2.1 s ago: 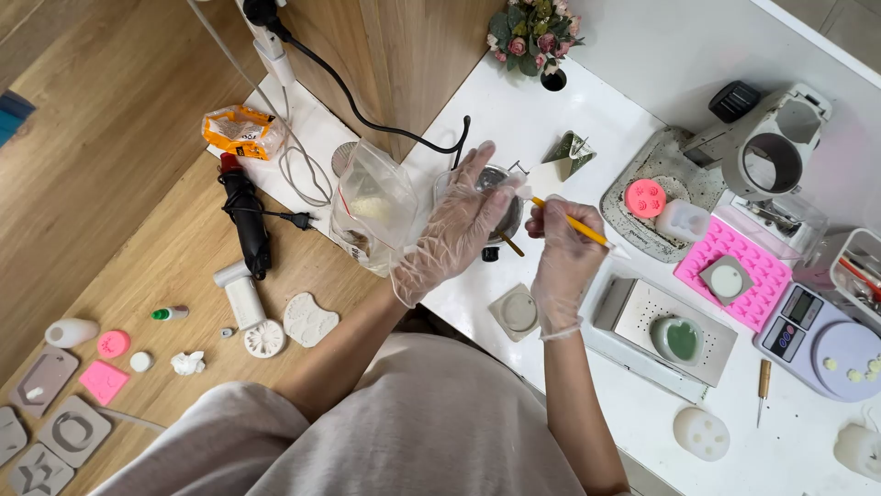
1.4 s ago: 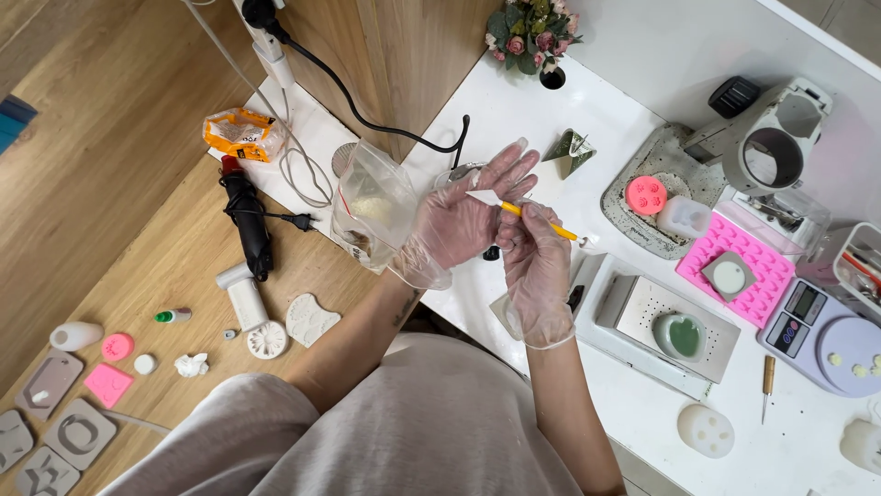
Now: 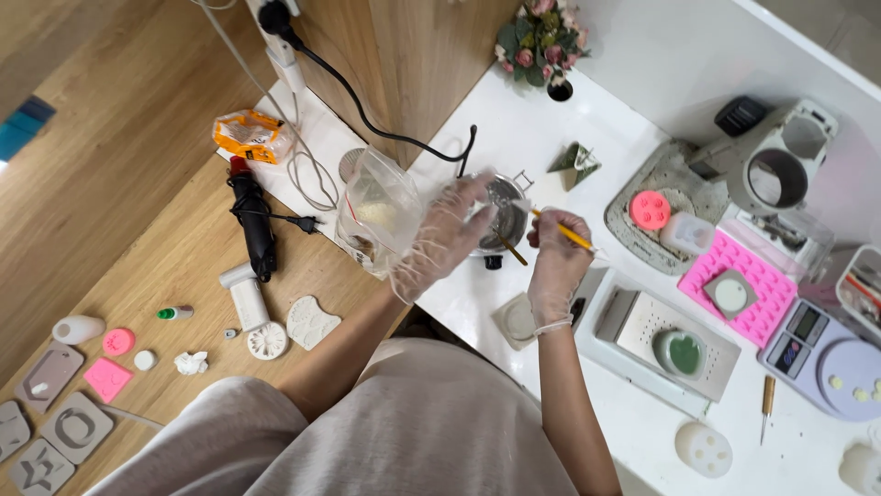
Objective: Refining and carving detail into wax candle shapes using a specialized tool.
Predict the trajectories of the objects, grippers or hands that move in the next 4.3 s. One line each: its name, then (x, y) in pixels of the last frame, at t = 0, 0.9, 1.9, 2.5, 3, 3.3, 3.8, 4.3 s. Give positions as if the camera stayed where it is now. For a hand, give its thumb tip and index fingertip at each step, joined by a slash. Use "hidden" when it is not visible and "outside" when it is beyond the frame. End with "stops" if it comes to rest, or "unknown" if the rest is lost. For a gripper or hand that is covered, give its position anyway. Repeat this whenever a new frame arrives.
yellow-handled sculpting tool: (562, 230) (549, 225) (551, 222) (603, 224) (569, 208) (564, 203) (583, 211) (640, 305)
left hand: (497, 199)/(495, 167) (491, 229)/(487, 234) (507, 241)/(489, 242) (492, 218)/(516, 210) (518, 208)/(522, 198) (524, 215)/(525, 209) (520, 224)/(515, 212) (493, 217)/(502, 202)
right hand: (547, 213)/(548, 218) (528, 223)/(528, 221) (532, 215)/(530, 214) (600, 207)/(585, 217) (559, 192)/(557, 206) (553, 186)/(550, 202) (574, 194)/(571, 209) (632, 287)/(629, 285)

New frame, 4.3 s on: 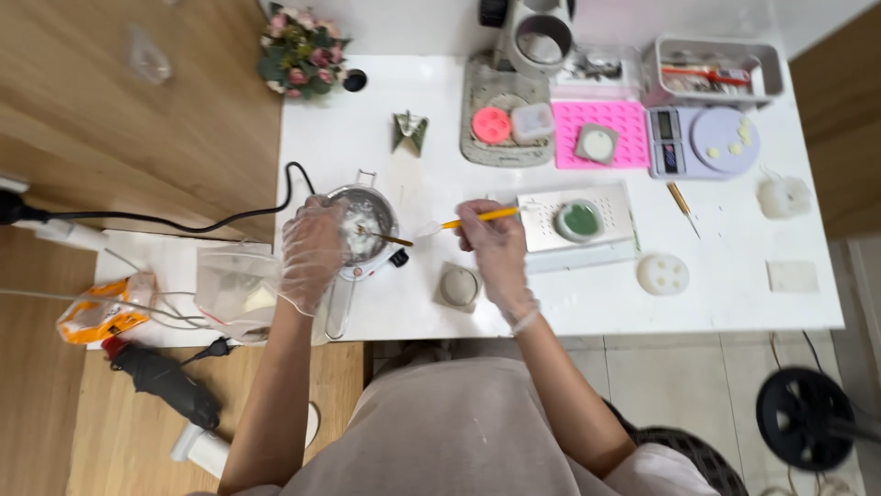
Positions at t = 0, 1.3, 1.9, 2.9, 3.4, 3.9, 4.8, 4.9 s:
yellow-handled sculpting tool: (479, 218) (620, 217) (611, 205) (610, 203) (569, 162) (383, 168) (647, 160) (671, 167)
left hand: (343, 232)/(344, 213) (553, 239)/(558, 206) (551, 239)/(561, 209) (570, 228)/(558, 214) (530, 192)/(520, 183) (357, 216)/(352, 203) (322, 208)/(309, 223) (336, 216)/(333, 215)
right hand: (461, 209)/(461, 209) (605, 215)/(612, 215) (598, 203)/(603, 205) (597, 201)/(601, 203) (556, 162)/(560, 165) (369, 174)/(373, 176) (637, 146)/(632, 155) (671, 149)/(663, 159)

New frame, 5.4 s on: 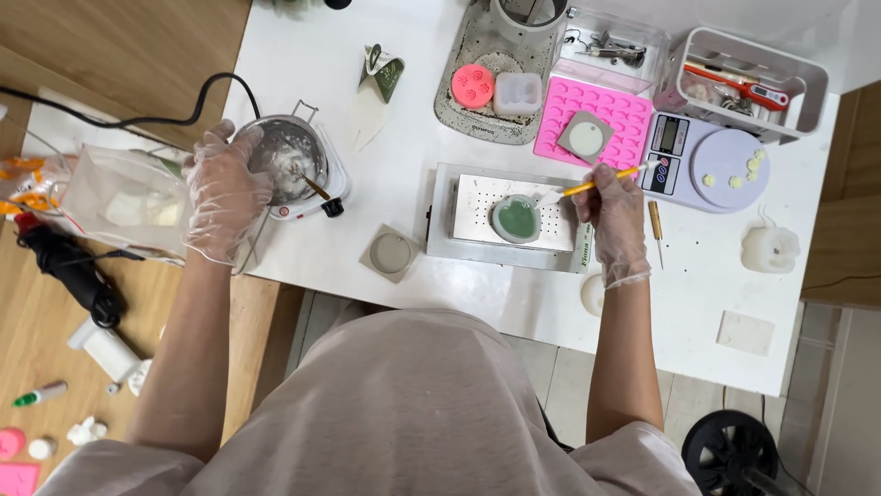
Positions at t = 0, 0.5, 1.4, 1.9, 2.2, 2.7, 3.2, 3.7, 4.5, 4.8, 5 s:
yellow-handled sculpting tool: (600, 180) (560, 162) (546, 153) (514, 115) (413, 119) (340, 118) (345, 123) (346, 163) (386, 152) (360, 152) (353, 160)
left hand: (265, 174)/(264, 147) (487, 209)/(502, 192) (491, 196)/(506, 188) (456, 182)/(450, 161) (340, 161)/(338, 157) (269, 185)/(285, 173) (275, 183)/(264, 164) (273, 174)/(255, 165) (269, 205)/(266, 202) (283, 199)/(292, 157) (304, 186)/(297, 168)
right hand: (602, 165)/(591, 180) (557, 143)/(556, 162) (541, 137)/(542, 154) (504, 97)/(503, 117) (389, 108)/(391, 122) (309, 107)/(316, 123) (310, 112)/(314, 127) (306, 162)/(304, 163) (355, 168)/(351, 160) (319, 171)/(318, 162) (314, 176)/(311, 167)

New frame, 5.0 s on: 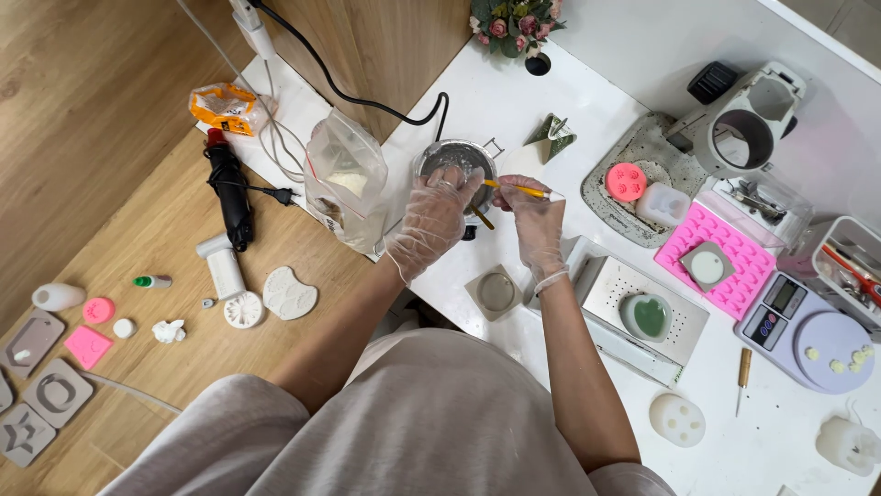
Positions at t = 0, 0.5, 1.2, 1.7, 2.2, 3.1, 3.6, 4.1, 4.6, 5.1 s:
yellow-handled sculpting tool: (516, 189) (533, 190) (522, 180) (531, 182) (716, 333) (749, 357) stops
left hand: (479, 193)/(477, 177) (454, 183)/(463, 172) (460, 187)/(474, 174) (450, 195)/(463, 175) (480, 254)/(489, 240) (579, 304)/(583, 290) (575, 303)/(575, 289) (590, 306)/(591, 294) (604, 302)/(606, 291) (519, 275)/(530, 262)
right hand: (499, 189)/(499, 181) (521, 187)/(521, 182) (513, 171)/(513, 178) (521, 176)/(520, 179) (726, 351)/(721, 327) (663, 389)/(692, 358) (695, 386)/(663, 363) (775, 384)/(804, 353) (820, 375)/(788, 355) (614, 369)/(591, 341)

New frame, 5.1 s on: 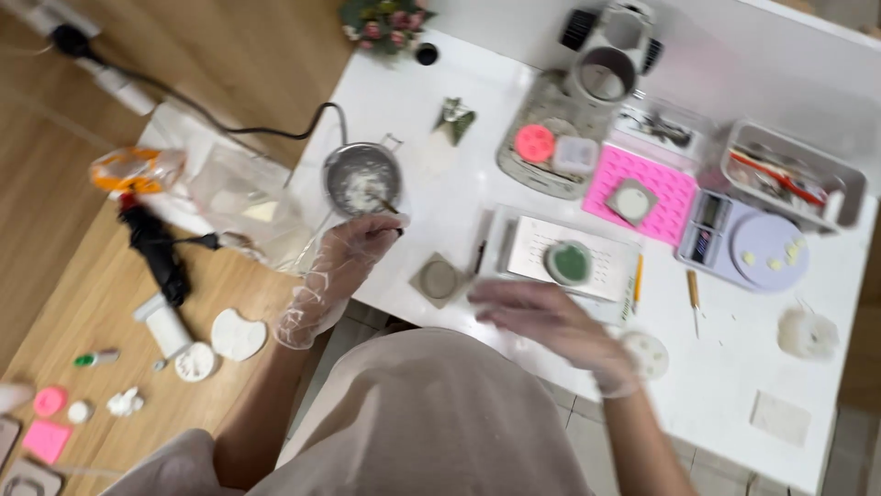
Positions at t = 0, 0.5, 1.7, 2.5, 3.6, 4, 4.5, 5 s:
thin brass stirring spoon: (390, 207) (377, 199) (381, 194) (382, 202) (379, 192) (374, 197) (367, 200) (382, 189)
left hand: (393, 241)/(402, 226) (273, 285)/(279, 268) (277, 238)/(305, 245) (290, 232)/(307, 238) (296, 233)/(311, 237) (297, 235)/(311, 231) (305, 225)/(321, 240) (306, 215)/(328, 244)
right hand: (497, 306)/(477, 286) (388, 209)/(380, 200) (404, 199)/(390, 193) (397, 204)/(389, 198) (393, 197)/(393, 197) (395, 203)/(395, 201) (395, 205)/(396, 204) (393, 199)/(398, 194)

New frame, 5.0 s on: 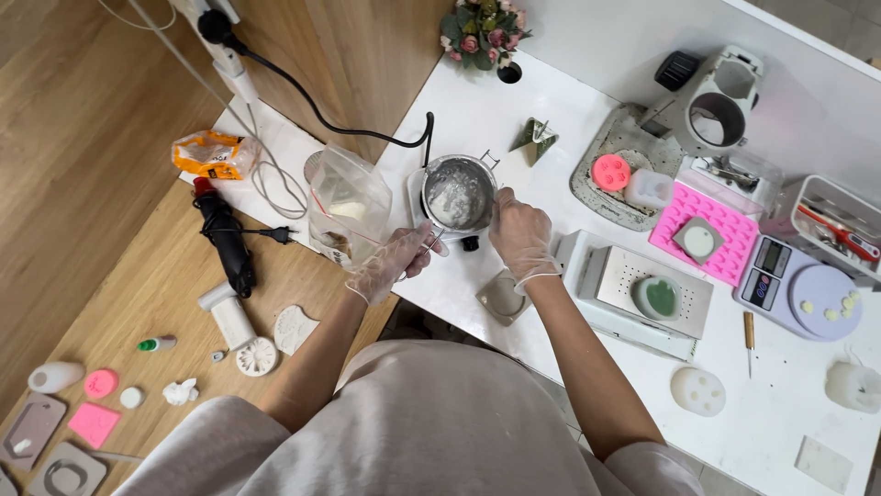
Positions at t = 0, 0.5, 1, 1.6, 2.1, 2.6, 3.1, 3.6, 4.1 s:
thin brass stirring spoon: (485, 203) (481, 206) (463, 214) (472, 202) (481, 205) stops
gray square mold with white wax disc: (698, 240) (698, 240) (698, 240) (698, 240) (698, 240) (700, 236) (767, 227) (717, 224) (693, 222)
left hand: (426, 220)/(438, 250) (421, 226)/(428, 252) (421, 218)/(434, 250) (429, 218)/(421, 223) (472, 226)/(460, 191) (552, 248)/(555, 224) (630, 237)/(640, 226) (688, 182)/(677, 189) (668, 180)/(631, 190)
right hand: (498, 214)/(501, 210) (496, 230)/(500, 227) (486, 223)/(489, 223) (493, 210)/(502, 198) (804, 270)/(804, 262) (688, 255)/(685, 258) (756, 250)/(753, 252) (710, 260)/(719, 269) (697, 268)/(698, 275)

